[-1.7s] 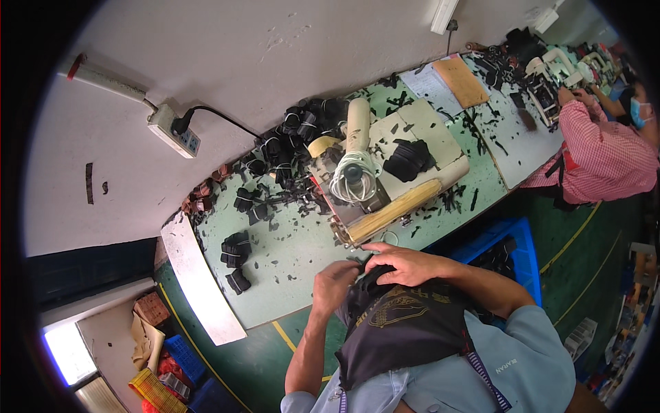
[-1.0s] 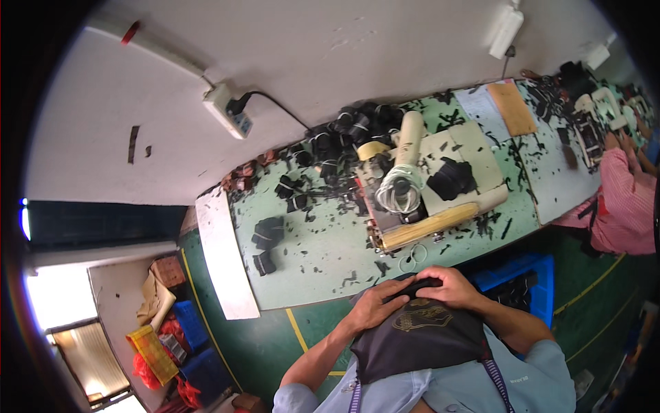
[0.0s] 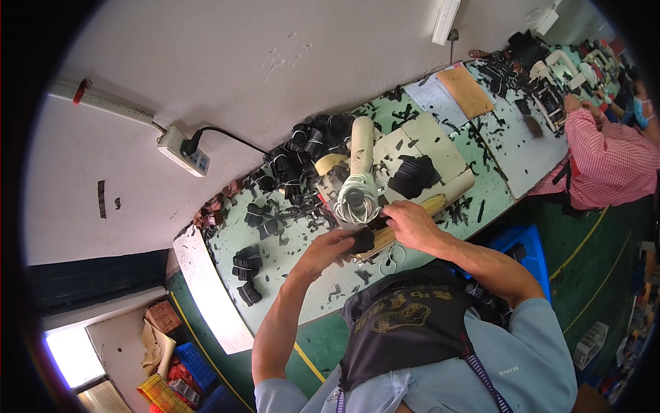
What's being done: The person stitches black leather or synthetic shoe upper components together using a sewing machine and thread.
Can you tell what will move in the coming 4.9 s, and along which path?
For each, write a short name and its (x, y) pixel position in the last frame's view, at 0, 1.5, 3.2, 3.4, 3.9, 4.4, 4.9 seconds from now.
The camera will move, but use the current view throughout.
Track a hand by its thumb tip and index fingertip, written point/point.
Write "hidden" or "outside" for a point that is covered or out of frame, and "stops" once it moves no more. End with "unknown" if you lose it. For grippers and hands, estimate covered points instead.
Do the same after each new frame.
stack of black leather pieces: (362, 241) (357, 242) (358, 242) (364, 235) (361, 237) (385, 226) (382, 227)
left hand: (353, 235)/(356, 241) (352, 237)/(351, 235) (350, 241)/(348, 237) (356, 237)/(355, 236) (355, 239)/(356, 235) (356, 236)/(355, 231) (356, 231)/(354, 226)

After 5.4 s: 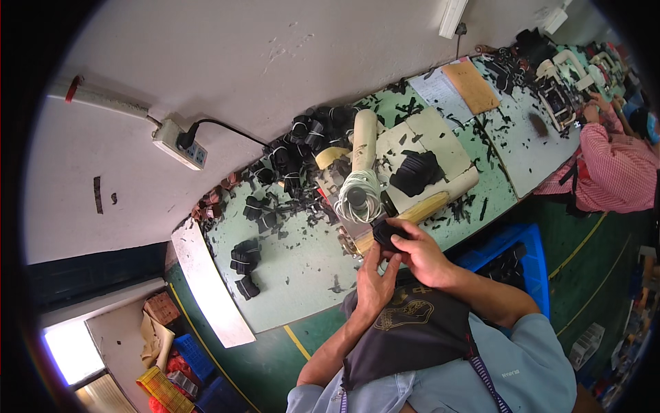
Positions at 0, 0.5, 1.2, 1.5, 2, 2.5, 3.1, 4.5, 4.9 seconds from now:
stack of black leather pieces: (388, 234) (382, 240) (366, 237) stops
left hand: (398, 258)/(380, 237) (375, 256)/(367, 231) (364, 228)/(361, 229) (357, 238)/(359, 236) (361, 234)/(361, 236) (358, 236)/(358, 233) (356, 236)/(356, 235) (360, 233)/(354, 228) (357, 237)/(358, 232)
right hand: (393, 237)/(385, 222) (377, 252)/(362, 252) (388, 219)/(388, 211) (396, 219)/(395, 214) (394, 218)/(389, 211) (396, 219)/(391, 208) (399, 220)/(394, 214) (399, 226)/(392, 219) (399, 222)/(393, 212)

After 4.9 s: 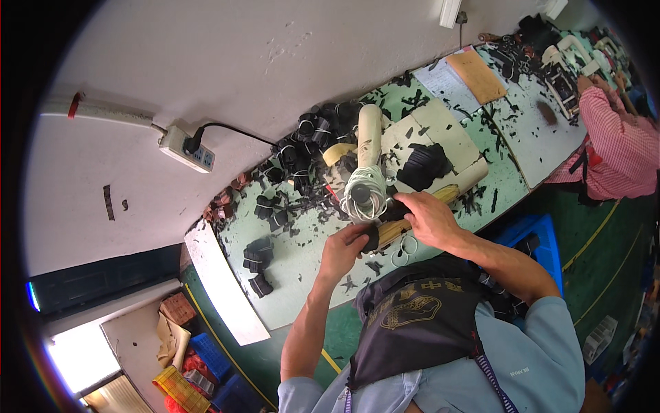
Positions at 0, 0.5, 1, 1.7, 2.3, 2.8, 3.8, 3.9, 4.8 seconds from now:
stack of black leather pieces: (371, 236) (381, 228) (388, 223) (400, 221) (390, 223) (390, 224) (404, 181) (406, 178) (409, 175)
left hand: (367, 234)/(367, 229) (373, 224)/(367, 220) (373, 221)/(366, 219) (368, 227)/(364, 229) (372, 224)/(367, 223) (370, 224)/(366, 219) (362, 241)/(357, 231) (364, 244)/(359, 233) (404, 258)/(402, 249)
right hand: (408, 217)/(402, 207) (400, 222)/(392, 213) (403, 223)/(395, 213) (407, 222)/(401, 212) (404, 226)/(395, 216) (402, 223)/(391, 210) (413, 197)/(410, 171) (413, 196)/(414, 166) (418, 186)/(410, 161)

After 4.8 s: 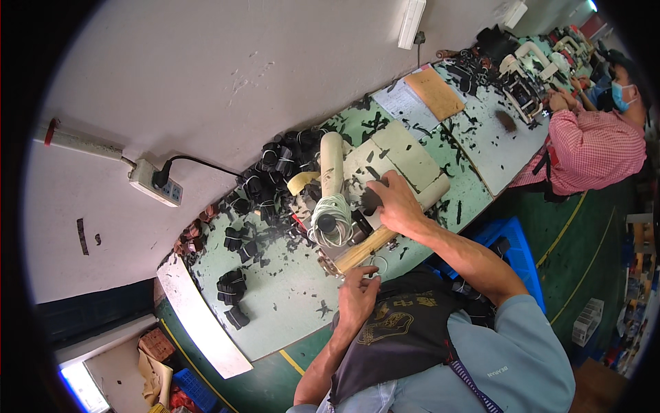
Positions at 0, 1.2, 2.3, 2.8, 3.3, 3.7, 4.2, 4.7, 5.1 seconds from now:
stack of black leather pieces: (372, 196) (383, 293) (317, 314) (297, 337) (287, 330) (278, 289) (272, 243) (277, 160) (290, 153)
white elastic band: (378, 264) (378, 264) (378, 264) (307, 328) (258, 352) hidden hidden hidden hidden
left hand: (375, 277)/(372, 269) (401, 304)/(395, 287) (334, 321)/(326, 298) (316, 348)/(313, 330) (282, 339)/(272, 302) (293, 344)/(298, 322) (276, 292)/(264, 268) (249, 313)/(237, 303) (243, 292)/(223, 285)
right hand: (382, 207)/(372, 183) (383, 220)/(386, 210) (388, 271)/(387, 265) (310, 326)/(312, 319) (271, 377)/(259, 362) (273, 340)/(282, 337) (266, 238)/(277, 235) (269, 176)/(277, 159) (266, 257)/(265, 246)

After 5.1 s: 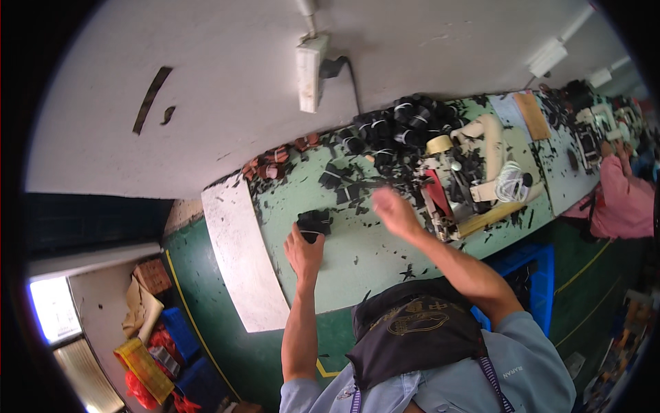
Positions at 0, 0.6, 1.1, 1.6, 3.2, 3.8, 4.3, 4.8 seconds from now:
bundle of black leather pieces: (309, 226) (371, 272) (379, 283) (376, 284) (363, 267) (362, 272) stops
white elastic band: (309, 231) (370, 275) (380, 290) hidden (420, 254) stops
left hand: (319, 238)/(295, 224) (374, 277)/(379, 267) (386, 299)/(384, 268) (372, 298)/(363, 283) (376, 271)/(367, 262) (376, 277)/(368, 269) (373, 275)/(370, 269) (372, 276)/(363, 269)
right hand: (374, 204)/(374, 193) (383, 276)/(384, 273) (391, 281)/(394, 287) (397, 275)/(398, 274) (375, 265)/(379, 248) (378, 272)/(382, 262) stops

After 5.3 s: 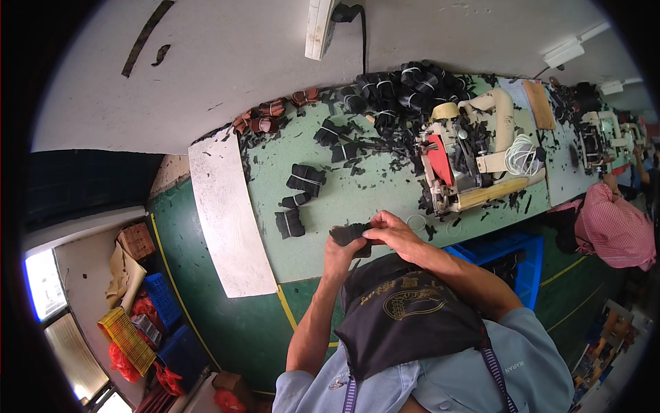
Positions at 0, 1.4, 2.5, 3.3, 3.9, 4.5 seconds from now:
bundle of black leather pieces: (349, 234) (318, 250) (344, 238) (342, 236) (342, 240) (320, 249)
left hand: (364, 239)/(358, 233) (327, 247)/(326, 242) (358, 241)/(355, 236) (354, 238)/(357, 234) (352, 238)/(357, 234) (335, 247)/(329, 240)
right hand: (368, 233)/(371, 226) (345, 222)/(346, 215) (363, 235)/(361, 224) (365, 228)/(355, 213) (358, 233)/(354, 225) (340, 227)/(346, 219)

